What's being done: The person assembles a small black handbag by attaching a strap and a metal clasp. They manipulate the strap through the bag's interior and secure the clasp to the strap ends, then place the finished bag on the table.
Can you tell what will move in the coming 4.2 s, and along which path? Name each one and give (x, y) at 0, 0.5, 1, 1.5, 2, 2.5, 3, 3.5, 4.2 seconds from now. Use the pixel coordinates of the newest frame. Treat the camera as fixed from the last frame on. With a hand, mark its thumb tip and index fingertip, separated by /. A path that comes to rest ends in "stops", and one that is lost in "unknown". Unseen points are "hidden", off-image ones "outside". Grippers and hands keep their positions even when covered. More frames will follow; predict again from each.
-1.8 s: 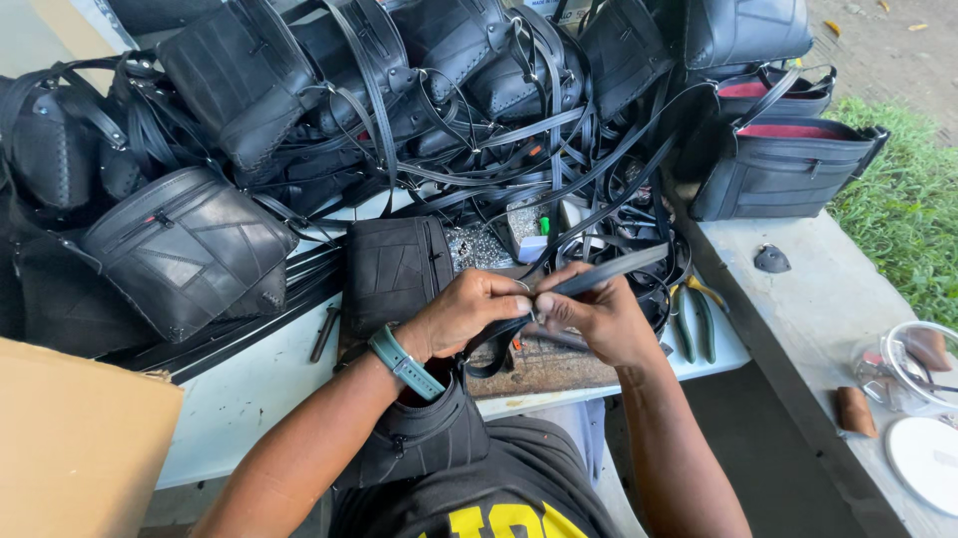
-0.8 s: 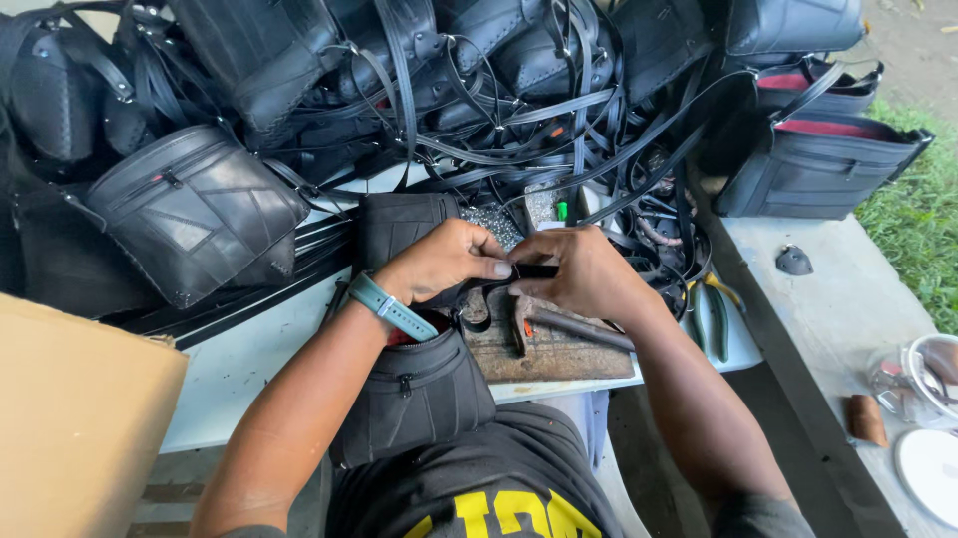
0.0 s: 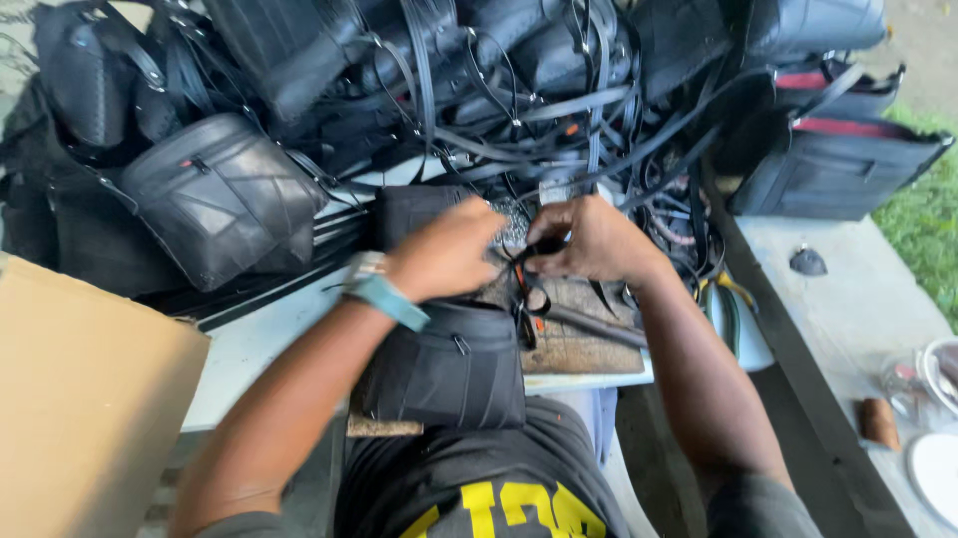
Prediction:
small black handbag with red lining: (442, 366) (442, 366) (442, 366) (442, 366) (469, 362) (484, 363) stops
long black bag strap: (521, 262) (509, 243) (505, 233) (516, 232) (500, 260) (556, 261) (536, 251) (523, 240) (481, 236)
left hand: (476, 263)/(483, 231) (431, 250)/(424, 247) (426, 230)/(419, 236) (467, 229)/(466, 231) (530, 363)/(515, 337) (518, 276)/(526, 267) (480, 248)/(474, 254) (444, 232)/(436, 237) (422, 224)/(408, 227)
right hand: (539, 270)/(542, 246) (551, 260)/(554, 239) (555, 253)/(561, 234) (565, 251)/(568, 233) (589, 258)/(590, 238) (585, 258)/(586, 238) (592, 276)/(598, 252) (612, 267)/(618, 245) (573, 213)/(568, 171)

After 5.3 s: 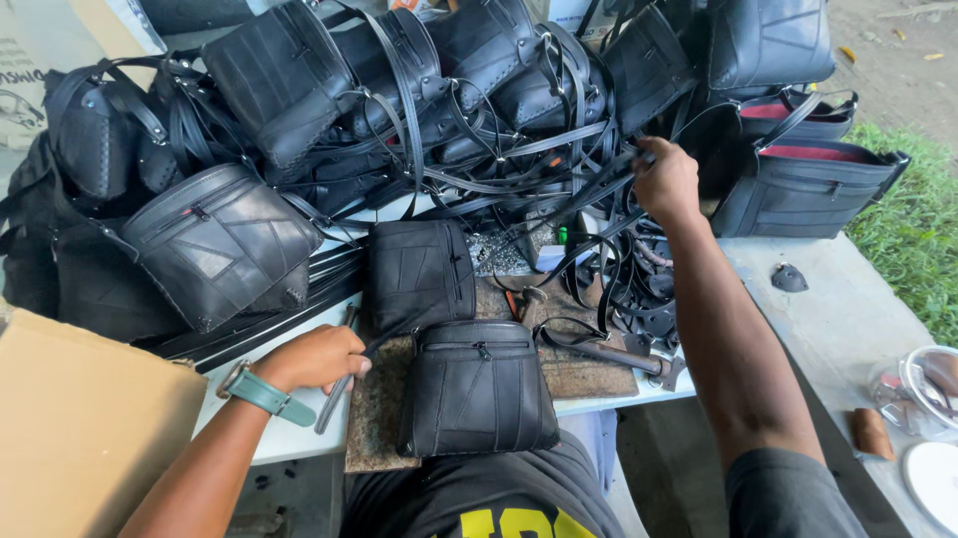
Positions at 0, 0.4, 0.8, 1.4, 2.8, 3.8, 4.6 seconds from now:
small black handbag with red lining: (476, 389) (474, 402) (473, 420) (465, 439) (469, 453) (449, 424) (447, 426)
long black bag strap: (501, 251) (496, 239) (501, 272) (475, 299) (473, 304) (477, 309) (481, 305)
left hand: (367, 353)/(356, 366) (388, 334)/(399, 322) (454, 389)/(449, 369) (425, 405)/(404, 389) (437, 432)/(417, 412) (443, 404)/(429, 377) (441, 409)/(431, 385)
right hand: (628, 152)/(635, 125) (474, 381)/(480, 336) (511, 455)/(488, 393) (486, 410)/(475, 391) (465, 425)/(460, 403) (459, 397)/(461, 368) (462, 397)/(461, 368)

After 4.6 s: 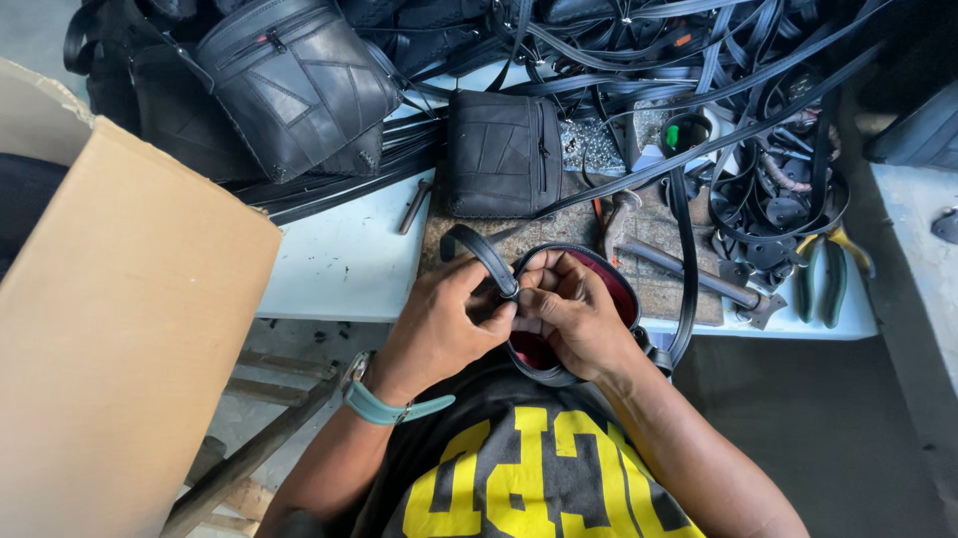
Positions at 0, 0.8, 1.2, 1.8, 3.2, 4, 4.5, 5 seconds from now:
small black handbag with red lining: (561, 318) (566, 318) (517, 323) (488, 295) (495, 297) (482, 334) stops
long black bag strap: (569, 200) (578, 197) (588, 193) (568, 201) (592, 264) (597, 282) stops
left hand: (510, 303)/(503, 277) (515, 302)/(510, 281) (452, 280)/(457, 261) (495, 231)/(495, 232) (519, 213)/(518, 212) (508, 250)/(505, 245) stops
right hand: (528, 296)/(531, 267) (542, 289)/(547, 268) (650, 274)/(660, 259) (655, 141)/(667, 135) (592, 209)/(597, 209) (578, 222)/(578, 219) (585, 200)/(584, 194) (589, 219)/(591, 207)

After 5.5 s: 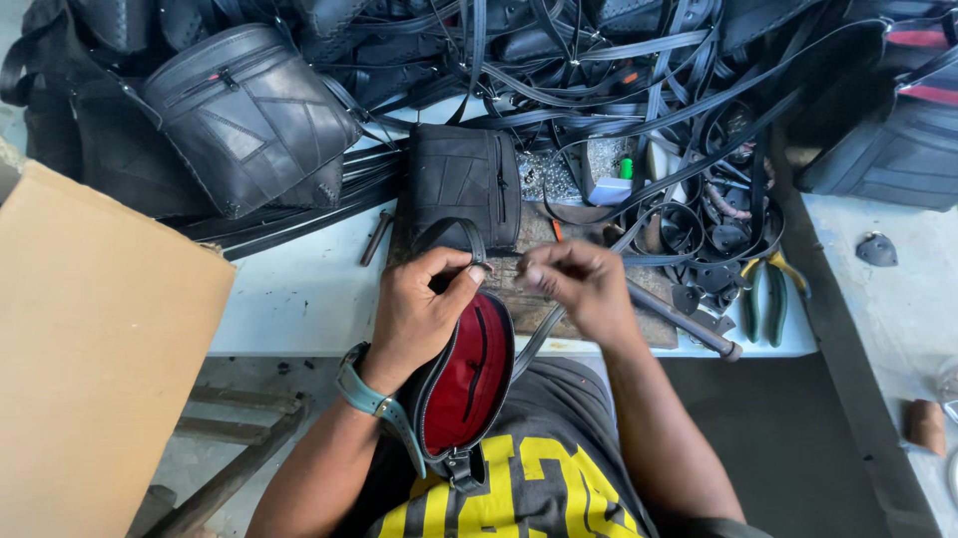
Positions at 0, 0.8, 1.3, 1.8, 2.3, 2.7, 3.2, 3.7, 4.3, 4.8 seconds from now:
small black handbag with red lining: (461, 366) (461, 379) (460, 383) (461, 378) (455, 374) (451, 387) (434, 404) (441, 389) (445, 390) (448, 399)
long black bag strap: (546, 321) (486, 238) (507, 241) (502, 249) (515, 259) (520, 268) (537, 270) (545, 272) (496, 270) (510, 270)
left hand: (479, 270)/(474, 263) (494, 301)/(490, 280) (497, 310)/(496, 297) (489, 299)/(491, 291) (491, 299)/(493, 293) (480, 330)/(482, 316) (478, 363)/(470, 334) (479, 342)/(474, 312) (474, 335)/(478, 313) (480, 339)/(489, 324)
right hand: (534, 269)/(535, 262) (507, 296)/(516, 288) (515, 301)/(527, 295) (517, 298)/(523, 295) (509, 304)/(519, 297) (514, 314)/(509, 298) (496, 363)/(484, 336) (494, 334)/(539, 330) (494, 328)/(505, 316) (506, 321)/(508, 301)

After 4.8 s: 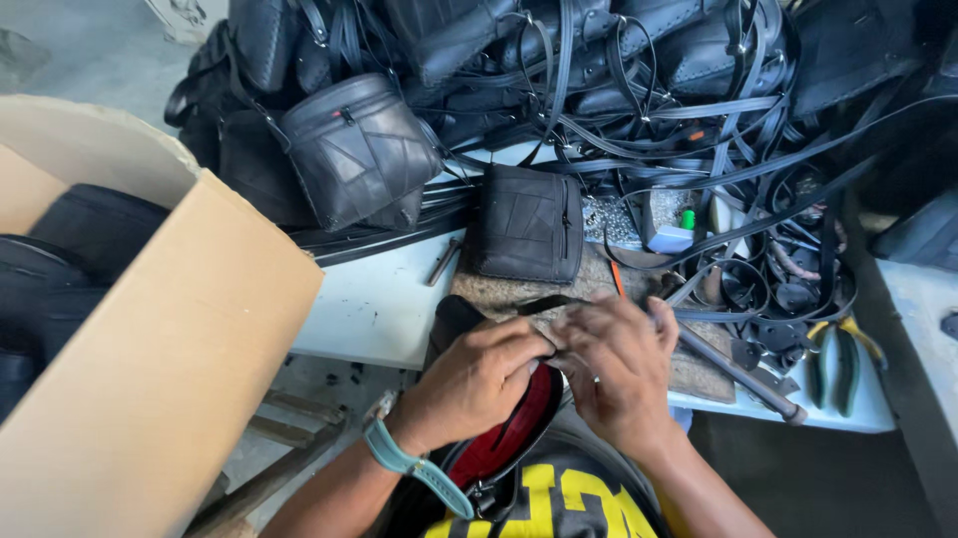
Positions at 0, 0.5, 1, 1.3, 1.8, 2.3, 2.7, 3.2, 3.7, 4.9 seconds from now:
small black handbag with red lining: (497, 418) (462, 428) (380, 333) (478, 360) (480, 321) (550, 294) (565, 296) (574, 308) (565, 311) (580, 424)
long black bag strap: (569, 302) (634, 314) (505, 206) (516, 209) (527, 230) (471, 220) (494, 219) (491, 265) (481, 312) (553, 274)
left hand: (534, 365)/(543, 351) (487, 439)/(499, 419) (375, 294)/(361, 272) (516, 333)/(505, 326) (506, 258)/(496, 257) (541, 251)/(536, 258) (565, 263)/(573, 266) (581, 296)/(577, 290) (603, 366)/(589, 335) (459, 259)/(436, 271)
right hand: (560, 351)/(564, 330) (525, 440)/(531, 401) (604, 211)/(599, 209) (593, 228)/(595, 222) (642, 177)/(639, 176) (557, 276)/(597, 250) (586, 275)/(632, 255) (583, 306)/(601, 270) (585, 340)/(595, 325) (526, 381)/(527, 356)

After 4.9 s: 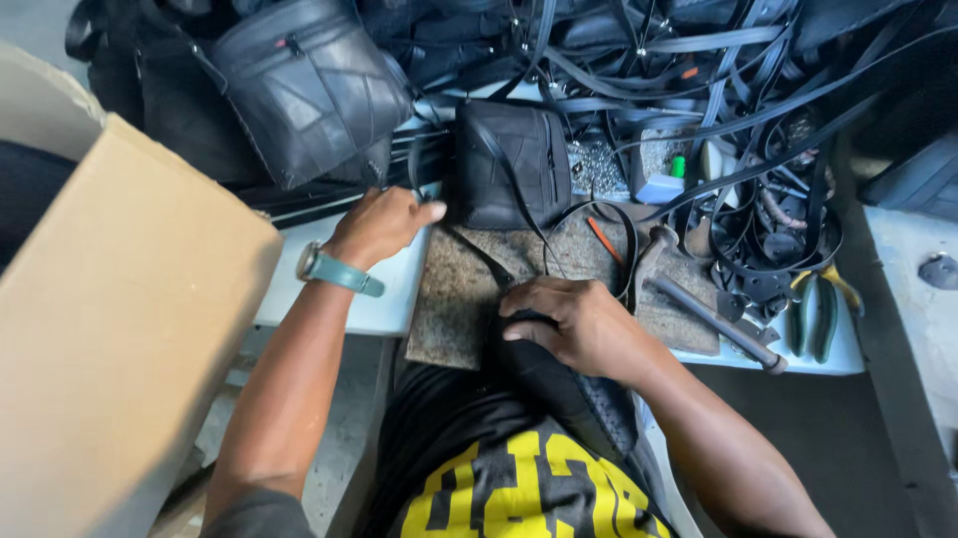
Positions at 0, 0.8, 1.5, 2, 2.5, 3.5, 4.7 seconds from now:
short metal rivet punch: hidden (419, 252) (503, 266) (516, 275) (513, 283) (511, 281) (414, 211)
metal claw hammer: (700, 309) (700, 309) (700, 309) (700, 309) (676, 295) (663, 162) (688, 280)
left hand: (435, 213)/(411, 228) (428, 266)/(433, 251) (516, 276)/(513, 268) (524, 288)/(521, 276) (508, 299)/(516, 294) (509, 288)/(511, 279) (423, 231)/(408, 220)
right hand: (513, 344)/(513, 318) (565, 380)/(552, 354) (547, 385)/(534, 368) (547, 385)/(536, 354) (675, 303)/(691, 289) (675, 209)/(675, 189) (676, 288)/(681, 257)

